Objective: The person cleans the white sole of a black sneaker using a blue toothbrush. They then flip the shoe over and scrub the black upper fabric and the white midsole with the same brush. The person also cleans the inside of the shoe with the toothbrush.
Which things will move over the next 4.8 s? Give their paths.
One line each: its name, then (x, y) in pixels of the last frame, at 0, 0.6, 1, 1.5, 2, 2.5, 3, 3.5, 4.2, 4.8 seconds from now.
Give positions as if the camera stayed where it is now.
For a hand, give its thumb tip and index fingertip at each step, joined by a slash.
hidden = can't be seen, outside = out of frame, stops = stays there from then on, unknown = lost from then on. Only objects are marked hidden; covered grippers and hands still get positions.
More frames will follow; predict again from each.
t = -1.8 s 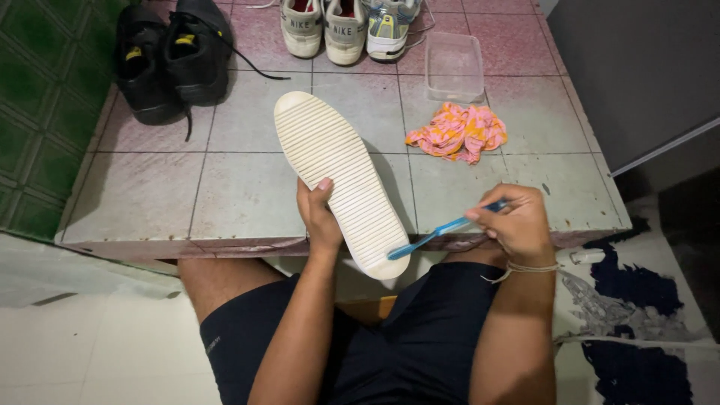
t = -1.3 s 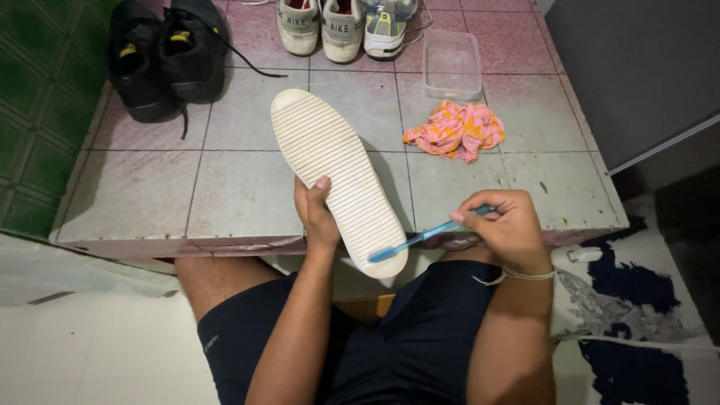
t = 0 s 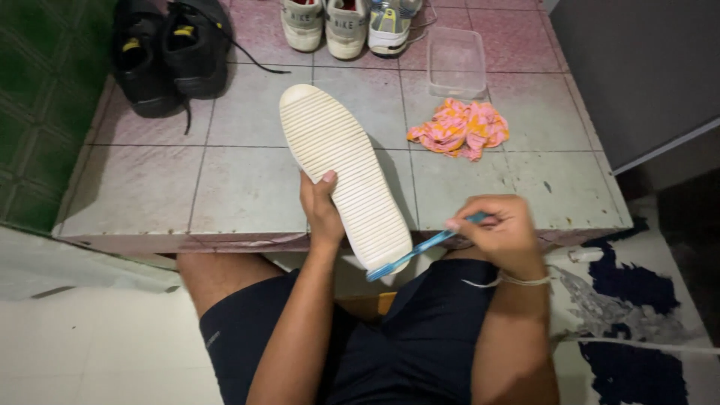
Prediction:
black sneaker with white sole: (350, 180) (350, 177) (351, 178) (352, 178) (352, 177) (356, 167) (354, 157) (351, 158) (308, 134) (299, 129)
blue toothbrush: (428, 244) (399, 315) (408, 300) (428, 291) (432, 288) (424, 262) (412, 206) (420, 228) (407, 178) (418, 174)
left hand: (332, 172)/(325, 147) (331, 171)/(329, 147) (332, 172)/(331, 150) (332, 172)/(329, 147) (331, 171)/(329, 148) (338, 156)/(344, 141) (332, 138)/(337, 136) (328, 140)/(334, 132) (298, 117)/(286, 110) (298, 117)/(275, 116)
right hand: (444, 222)/(451, 224) (424, 321)/(415, 315) (429, 323)/(418, 304) (436, 310)/(434, 305) (440, 312)/(444, 299) (435, 278)/(432, 270) (436, 206)/(430, 205) (431, 208)/(433, 206) (416, 187)/(410, 178) (430, 185)/(425, 177)

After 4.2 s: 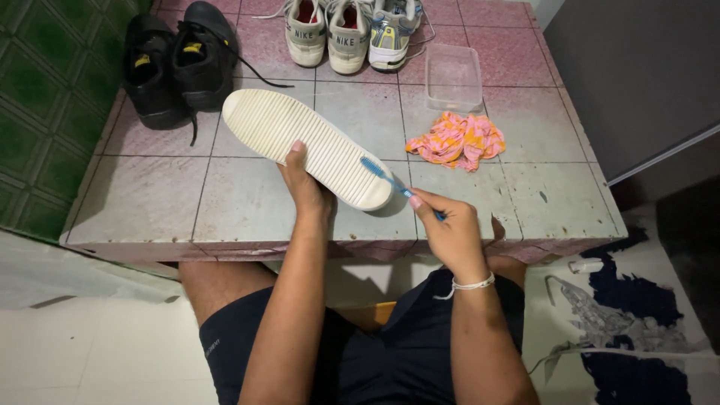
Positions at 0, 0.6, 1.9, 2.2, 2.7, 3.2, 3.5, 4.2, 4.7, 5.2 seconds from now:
black sneaker with white sole: (308, 147) (300, 142) (318, 104) (321, 106) (339, 123) stops
blue toothbrush: (404, 190) (414, 186) (402, 178) (400, 184) (403, 187) (400, 193) (394, 208) (384, 213) (396, 206) (394, 208)
left hand: (299, 132)/(288, 124) (299, 132)/(276, 130) (328, 138)/(293, 96) (336, 143)/(308, 109) (335, 148)/(332, 123) (342, 149)/(327, 132) (342, 147)/(324, 131) (336, 144)/(322, 126) (331, 146)/(322, 125) (330, 149)/(323, 123)
right hand: (412, 198)/(406, 190) (426, 197)/(421, 189) (409, 182)/(406, 180) (408, 184)/(405, 185) (412, 187)/(407, 192) (407, 203)/(404, 193) (406, 218)/(396, 213) (391, 223)/(386, 214) (407, 220)/(399, 210) (402, 220)/(400, 210)

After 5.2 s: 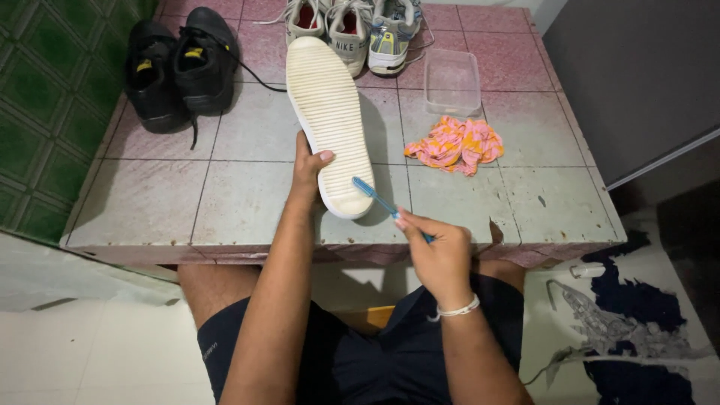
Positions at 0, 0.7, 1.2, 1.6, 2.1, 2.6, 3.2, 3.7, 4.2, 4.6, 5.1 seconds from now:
blue toothbrush: (391, 210) (389, 210) (389, 208) (377, 218) (384, 218) (386, 216) (390, 210) (397, 207) (395, 210) (386, 217) (387, 220)
right hand: (399, 223)/(397, 212) (395, 221)/(392, 211) (395, 219)/(393, 207) (385, 230)/(378, 218) (390, 229)/(389, 223) (390, 226)/(392, 228) (399, 222)/(398, 227) (403, 219)/(404, 224) (403, 225)/(402, 225) (396, 227)/(393, 229) (400, 227)/(397, 232)

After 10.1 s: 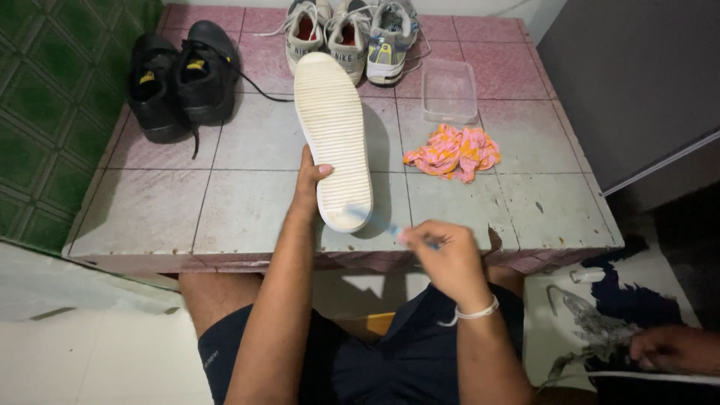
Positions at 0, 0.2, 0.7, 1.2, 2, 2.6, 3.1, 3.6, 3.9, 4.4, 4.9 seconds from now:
black sneaker with white sole: (335, 142) (337, 140) (331, 142) (326, 137) (333, 138) (346, 145) (347, 144) (347, 144) (349, 145) stops
blue toothbrush: (391, 230) (393, 228) (391, 213) (382, 200) (380, 217) (380, 187) (386, 193) (395, 197) (397, 181) (399, 209) (376, 127)
left hand: (333, 162)/(330, 140) (333, 164)/(330, 138) (330, 159)/(322, 148) (330, 146)/(317, 145) (335, 162)/(325, 139) (346, 169)/(339, 129) (347, 167)/(342, 132) (346, 167)/(343, 138) (349, 168)/(346, 139) stops
right hand: (405, 233)/(401, 235) (407, 237)/(400, 240) (399, 223)/(399, 221) (393, 211)/(390, 208) (390, 234)/(387, 222) (391, 202)/(390, 192) (397, 207)/(395, 197) (405, 218)/(404, 207) (410, 196)/(406, 184) (409, 226)/(407, 215) (385, 138)/(380, 130)

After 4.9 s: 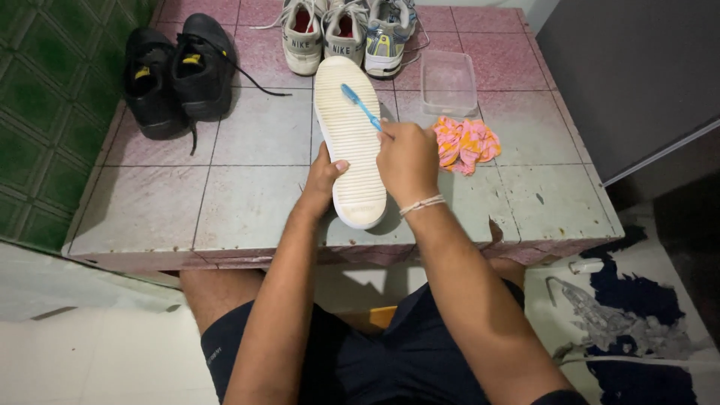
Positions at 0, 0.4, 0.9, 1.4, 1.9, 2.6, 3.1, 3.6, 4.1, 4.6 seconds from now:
black sneaker with white sole: (352, 143) (350, 141) (359, 163) (392, 209) (409, 201) (397, 172) (385, 218) (399, 203) (398, 189) (407, 193)
blue toothbrush: (375, 120) (400, 212) (382, 134) hidden hidden (503, 149) (470, 192) (495, 182) (498, 183) (511, 187)
left hand: (351, 161)/(346, 137) (347, 163)/(344, 136) (359, 185)/(349, 152) (374, 242)/(381, 187) (330, 220)/(349, 162) (313, 196)/(313, 156) (280, 206)/(294, 179) (339, 217)/(322, 168) (340, 184)/(326, 180) (349, 223)/(332, 169)
right hand: (383, 131)/(378, 123) (412, 231)/(408, 218) (394, 152)/(388, 141) (417, 170)/(416, 170) (466, 179)/(447, 169) (427, 182)/(445, 174) (437, 192)/(434, 174) (466, 185)/(440, 168) (471, 195)/(438, 186) (459, 203)/(449, 156)

